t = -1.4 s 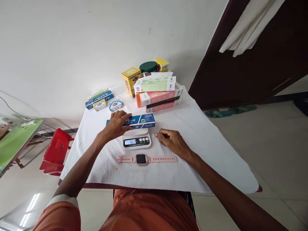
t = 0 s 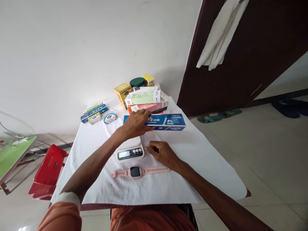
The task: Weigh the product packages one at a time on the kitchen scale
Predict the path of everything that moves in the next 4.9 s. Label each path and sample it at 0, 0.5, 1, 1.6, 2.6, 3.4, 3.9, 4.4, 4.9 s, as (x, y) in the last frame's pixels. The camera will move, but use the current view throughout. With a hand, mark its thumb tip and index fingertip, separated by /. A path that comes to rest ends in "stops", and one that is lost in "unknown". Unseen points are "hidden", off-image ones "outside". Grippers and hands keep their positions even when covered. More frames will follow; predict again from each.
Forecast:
white and blue soap box: (110, 117) (110, 117) (110, 117) (109, 118) (126, 138) (130, 132) (159, 115) (155, 118) (155, 118)
left hand: (152, 129)/(152, 117) (159, 124)/(160, 117) (111, 117)/(109, 112) (112, 122)/(108, 118) (119, 131)/(116, 122) (133, 138)/(129, 129) (159, 121)/(157, 114) (103, 119)/(97, 112) (104, 117)/(92, 116)

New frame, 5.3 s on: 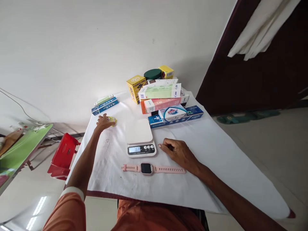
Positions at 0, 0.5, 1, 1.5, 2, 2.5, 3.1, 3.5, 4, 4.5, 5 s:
yellow soap box: (111, 121) (111, 126) (117, 122) (140, 130) (139, 130) (153, 117) (178, 108) (174, 109) stops
bright blue toothpaste box: (105, 106) (105, 106) (105, 106) (105, 106) (105, 106) (105, 106) (105, 106) (105, 106) (106, 105) (104, 111) (138, 130)
left hand: (114, 124)/(107, 116) (115, 121)/(106, 124) (119, 125)/(115, 117) (139, 138)/(140, 122) (142, 137)/(139, 120) (152, 125)/(151, 114) (181, 112)/(176, 103) (126, 107)/(122, 98) (111, 107)/(107, 103) (108, 113)/(104, 108) (135, 137)/(136, 125)

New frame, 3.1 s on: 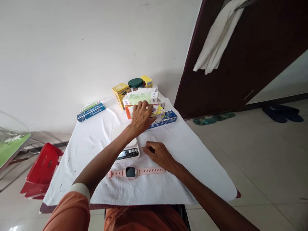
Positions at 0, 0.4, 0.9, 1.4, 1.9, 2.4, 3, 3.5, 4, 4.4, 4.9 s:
bright blue toothpaste box: (91, 112) (91, 112) (92, 111) (90, 117) (122, 135) (121, 135) (121, 131) (154, 104) (152, 105) (149, 103) (149, 103)
left hand: (158, 116)/(154, 108) (111, 113)/(107, 104) (98, 113)/(94, 109) (94, 119)/(90, 114) (120, 141)/(121, 130) (117, 130)/(115, 118) (116, 137)/(116, 128) (147, 108)/(147, 100) (139, 110)/(140, 97) (96, 114)/(91, 110) (98, 111)/(90, 105)

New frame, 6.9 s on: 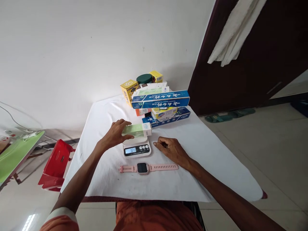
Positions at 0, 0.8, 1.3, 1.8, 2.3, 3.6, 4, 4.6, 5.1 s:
bright blue toothpaste box: (161, 100) (161, 100) (161, 100) (161, 100) (164, 100) (136, 129) (136, 129) (136, 131) (102, 111)
light green toothpaste box: (135, 130) (151, 79) (153, 85) stops
left hand: (133, 136)/(132, 126) (145, 86)/(143, 80) (151, 84)/(152, 80) (159, 95)/(158, 85) (160, 105)/(157, 97) (131, 131)/(129, 119) (130, 123)/(127, 114) (128, 137)/(129, 127) (102, 116)/(99, 112)

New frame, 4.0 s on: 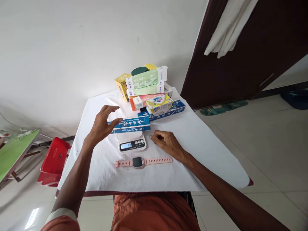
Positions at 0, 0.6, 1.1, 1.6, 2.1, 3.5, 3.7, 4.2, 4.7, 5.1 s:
yellow soap box: (159, 103) (159, 103) (159, 103) (159, 103) (162, 101) (127, 128) (127, 128) (105, 118) (93, 115) (93, 114)
bright blue toothpaste box: (130, 124) (131, 126) (97, 107) stops
left hand: (123, 119)/(121, 109) (123, 132)/(124, 123) (97, 112)/(94, 108) (108, 102)/(105, 97) (163, 110)/(156, 102) (117, 124)/(112, 112) (126, 130)/(123, 117) (108, 123)/(104, 116) (95, 119)/(92, 114) (135, 110)/(132, 104)

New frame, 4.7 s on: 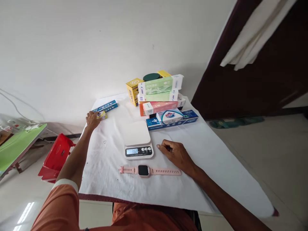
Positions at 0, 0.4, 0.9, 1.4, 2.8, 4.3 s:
light green toothpaste box: (160, 85) (160, 85) (160, 85) (159, 82) (134, 131) (103, 102)
left hand: (102, 119)/(99, 114) (145, 116)/(143, 109) (168, 110)/(156, 104) (164, 88)/(160, 75) (125, 127)/(121, 107) (103, 105)/(100, 98)

